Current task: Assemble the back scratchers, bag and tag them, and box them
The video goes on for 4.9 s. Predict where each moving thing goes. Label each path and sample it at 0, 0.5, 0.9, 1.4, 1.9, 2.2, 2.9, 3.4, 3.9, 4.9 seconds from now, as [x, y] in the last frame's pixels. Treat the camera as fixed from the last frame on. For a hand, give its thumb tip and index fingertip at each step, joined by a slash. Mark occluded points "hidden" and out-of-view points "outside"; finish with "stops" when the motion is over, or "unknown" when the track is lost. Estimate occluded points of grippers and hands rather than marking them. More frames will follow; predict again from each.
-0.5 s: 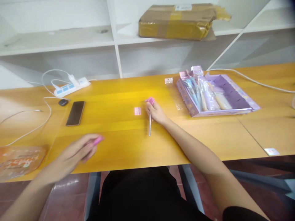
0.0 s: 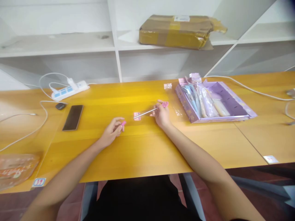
telescopic metal back scratcher with pink claw: [150, 111] [145, 115] [144, 114] [145, 119] [144, 121] [144, 122] [135, 131] [135, 131] [134, 131] [146, 127]
pink handle grip: [122, 126] [121, 128] [118, 128] [119, 130] [119, 131] [120, 133] [121, 135] [121, 135] [120, 134] [89, 134]
left hand: [122, 126]/[124, 121] [124, 128]/[127, 124] [123, 128]/[125, 124] [124, 130]/[127, 128] [123, 132]/[126, 129] [123, 133]/[127, 130] [125, 136]/[127, 133] [126, 134]/[129, 131] [127, 135]/[128, 132] [97, 135]/[94, 137]
right hand: [156, 103]/[159, 102] [150, 105]/[152, 108] [149, 106]/[154, 100] [154, 110]/[155, 111] [155, 111]/[155, 114] [153, 114]/[154, 115] [143, 128]/[145, 130] [141, 127]/[143, 130] [138, 132]/[137, 131] [196, 122]/[188, 123]

